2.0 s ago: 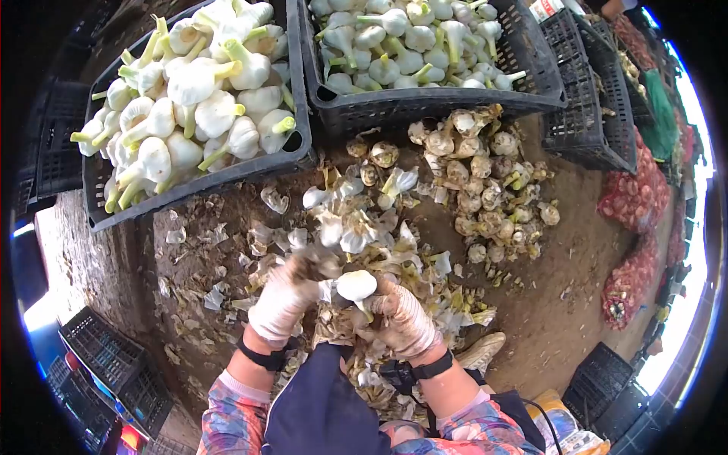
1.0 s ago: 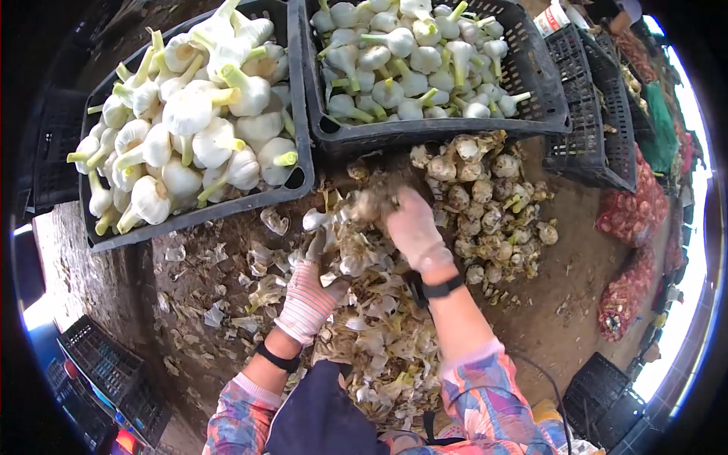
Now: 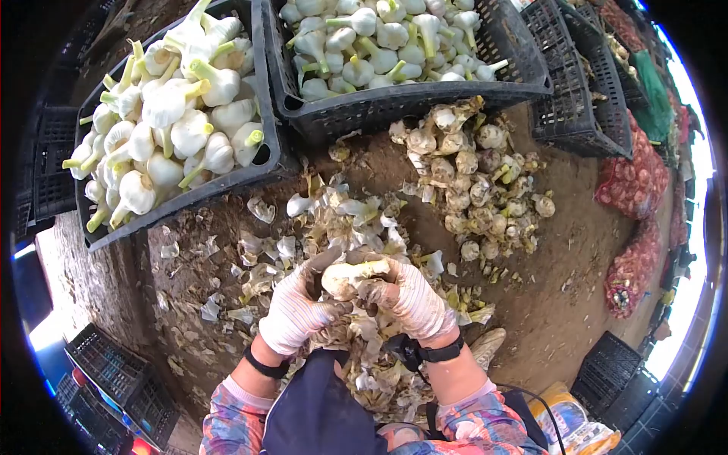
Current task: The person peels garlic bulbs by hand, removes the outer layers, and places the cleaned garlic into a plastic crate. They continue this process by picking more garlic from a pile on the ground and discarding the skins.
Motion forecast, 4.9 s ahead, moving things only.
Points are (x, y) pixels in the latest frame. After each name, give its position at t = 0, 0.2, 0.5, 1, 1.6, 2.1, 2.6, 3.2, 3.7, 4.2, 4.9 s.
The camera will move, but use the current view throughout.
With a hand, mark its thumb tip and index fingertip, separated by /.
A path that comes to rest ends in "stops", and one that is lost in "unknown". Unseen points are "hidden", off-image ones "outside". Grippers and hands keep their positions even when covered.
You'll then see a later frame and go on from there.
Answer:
garlic bulb: (342, 280) (346, 281) (336, 270) (350, 307) (352, 283) (346, 286) (349, 297) (68, 219) hidden hidden hidden
garlic bulb: hidden hidden hidden hidden hidden hidden hidden hidden (327, 240) (306, 265) (325, 285)
left hand: (353, 308)/(336, 252) (350, 303)/(336, 254) (329, 277)/(334, 254) (362, 331)/(363, 274) (340, 299)/(340, 281) (322, 286)/(325, 282) (335, 310)/(338, 288) (283, 258)/(289, 247) (315, 267)/(309, 225) (327, 283)/(311, 241) (341, 306)/(325, 262)
right hand: (367, 282)/(350, 263) (362, 286)/(350, 266) (372, 287)/(359, 265) (372, 266)/(370, 258) (366, 312)/(360, 264) (352, 311)/(352, 263) (366, 314)/(336, 294) (255, 280)/(242, 229) (338, 253)/(332, 215) (368, 291)/(357, 250) (344, 295)/(332, 277)

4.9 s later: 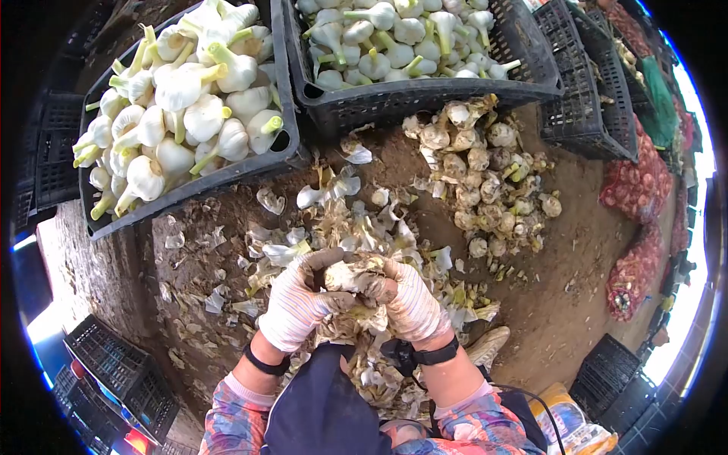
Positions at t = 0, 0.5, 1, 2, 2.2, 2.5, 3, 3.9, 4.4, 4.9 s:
garlic bulb: hidden hidden hidden (463, 245) (452, 248) (444, 256) (434, 264) (407, 271) (396, 291) (407, 280)
left hand: (355, 298)/(338, 254) (343, 274)/(344, 248) (349, 162)/(323, 149) (436, 255)/(435, 224) (458, 269)/(449, 229) (443, 278)/(436, 235) (447, 288)/(434, 244) (412, 287)/(407, 253) (416, 307)/(405, 274) (397, 297)/(412, 259)
right hand: (359, 286)/(347, 268) (361, 279)/(351, 265) (477, 266)/(461, 254) (480, 253)/(463, 230) (478, 262)/(458, 232) (464, 262)/(451, 242) (465, 269)/(439, 256) (434, 287)/(427, 265) (410, 278)/(405, 269) (418, 291)/(412, 271)

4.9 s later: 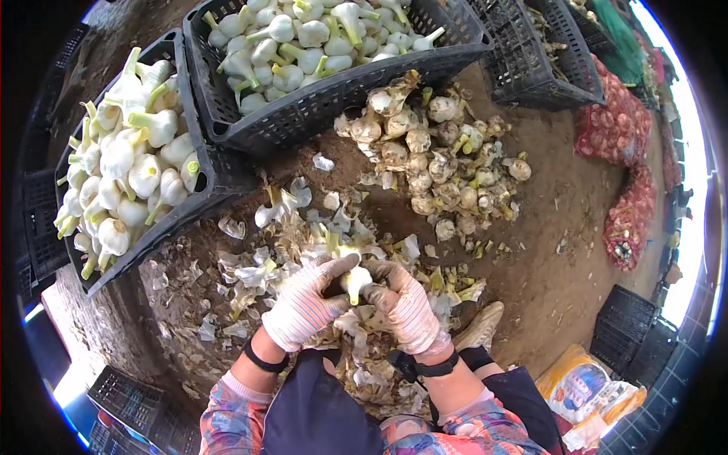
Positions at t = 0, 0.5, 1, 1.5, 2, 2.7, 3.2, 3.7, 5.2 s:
garlic bulb: (355, 281) (359, 280) (358, 277) (360, 268) (374, 269) (284, 63) hidden hidden hidden
garlic bulb: (445, 229) (445, 229) (445, 229) (445, 229) (445, 229) (445, 229) (436, 229) (379, 256) (364, 275)
left hand: (347, 300)/(356, 260) (338, 285)/(343, 270) (347, 285)/(343, 276) (343, 278)/(344, 276) (350, 269)/(352, 253) (337, 248)/(338, 236) (386, 252)/(382, 246) (388, 276)/(381, 233) (369, 299)/(357, 251)
right hand: (366, 291)/(361, 271) (380, 295)/(369, 263) (382, 289)/(369, 258) (375, 288)/(361, 259) (383, 290)/(366, 261) (388, 241)/(394, 182) (430, 239)/(435, 224) (403, 283)/(408, 258) (386, 284)/(378, 265)

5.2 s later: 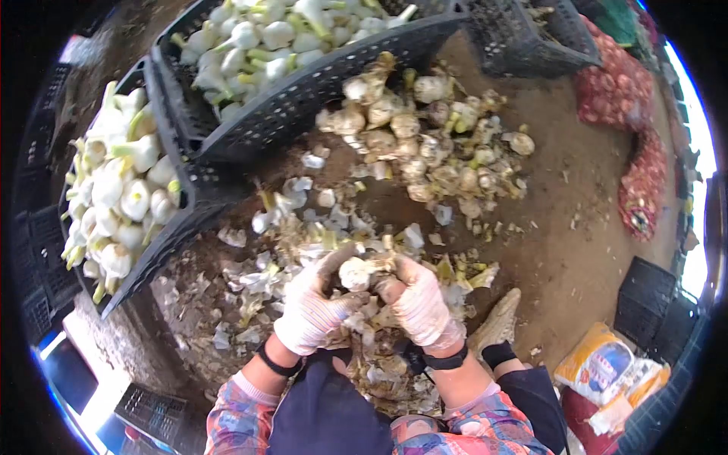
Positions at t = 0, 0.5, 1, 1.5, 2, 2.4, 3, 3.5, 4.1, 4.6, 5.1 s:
garlic bulb: hidden hidden hidden hidden hidden hidden (402, 206) (376, 254) (360, 256) (351, 256) (349, 293)
left hand: (363, 297)/(348, 249) (352, 284)/(350, 248) (362, 304)/(359, 255) (349, 285)/(349, 272) (344, 260)/(345, 260) (344, 262)/(328, 216) (359, 229)/(344, 173) (378, 279)/(374, 222) (374, 288)/(351, 225) (348, 260)/(345, 231) (355, 317)/(358, 247)
right hand: (378, 281)/(370, 261) (378, 279)/(376, 259) (386, 282)/(388, 245) (381, 289)/(371, 254) (361, 288)/(353, 261) (363, 292)/(360, 258) (420, 214)/(423, 198) (393, 249)/(383, 236) (386, 258)/(371, 245) (375, 273)/(376, 253) (390, 258)/(391, 232)

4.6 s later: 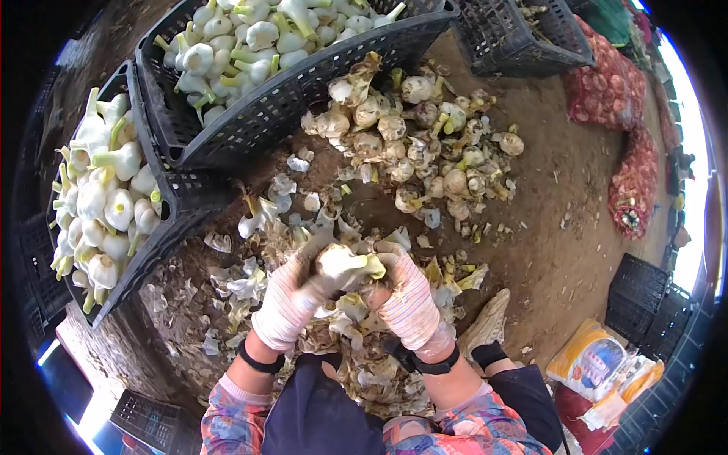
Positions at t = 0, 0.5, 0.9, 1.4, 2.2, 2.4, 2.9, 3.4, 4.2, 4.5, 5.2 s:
garlic bulb: (337, 265) (335, 304) (360, 276) (353, 284) (344, 302) (353, 310) (349, 328) (126, 316) hidden hidden hidden
left hand: (334, 269)/(330, 239) (341, 330)/(344, 256) (346, 300)/(341, 253) (331, 291)/(334, 269) (290, 279)/(298, 278) (280, 275)/(279, 243) (301, 276)/(300, 269) (128, 338)/(135, 290) (317, 263)/(325, 257) (320, 261)/(328, 268) (336, 303)/(314, 249)
right hand: (362, 282)/(362, 260) (377, 264)/(378, 237) (372, 298)/(367, 255) (371, 305)/(362, 258) (342, 326)/(342, 289) (362, 339)/(337, 301) (362, 350)/(341, 318) (343, 328)/(339, 283) (401, 196)/(407, 180) (384, 213)/(390, 180) (355, 294)/(355, 259)

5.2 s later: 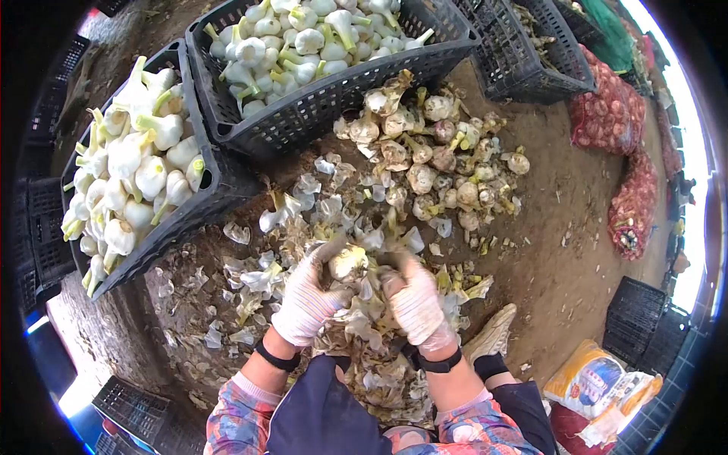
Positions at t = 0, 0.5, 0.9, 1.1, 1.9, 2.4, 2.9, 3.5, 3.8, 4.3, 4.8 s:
garlic bulb: (348, 264) (352, 280) (346, 285) (346, 287) (347, 289) (338, 296) (340, 293) (355, 291) (358, 288) (350, 297) (347, 288)
left hand: (360, 290)/(342, 238) (363, 305)/(346, 259) (360, 312)/(345, 265) (361, 313)/(349, 266) (364, 315)/(349, 268) (337, 301)/(341, 262) (353, 307)/(338, 263) (356, 314)/(351, 266) (345, 308)/(345, 290) (325, 281)/(329, 282) (284, 249)/(293, 250)
right hand: (381, 279)/(379, 251) (357, 286)/(356, 259) (362, 293)/(354, 264) (370, 293)/(353, 277) (370, 293)/(359, 279) (365, 285)/(359, 269) (364, 295)/(360, 273) (371, 305)/(362, 269) (374, 308)/(368, 267) (367, 314)/(365, 275) (354, 309)/(349, 273)

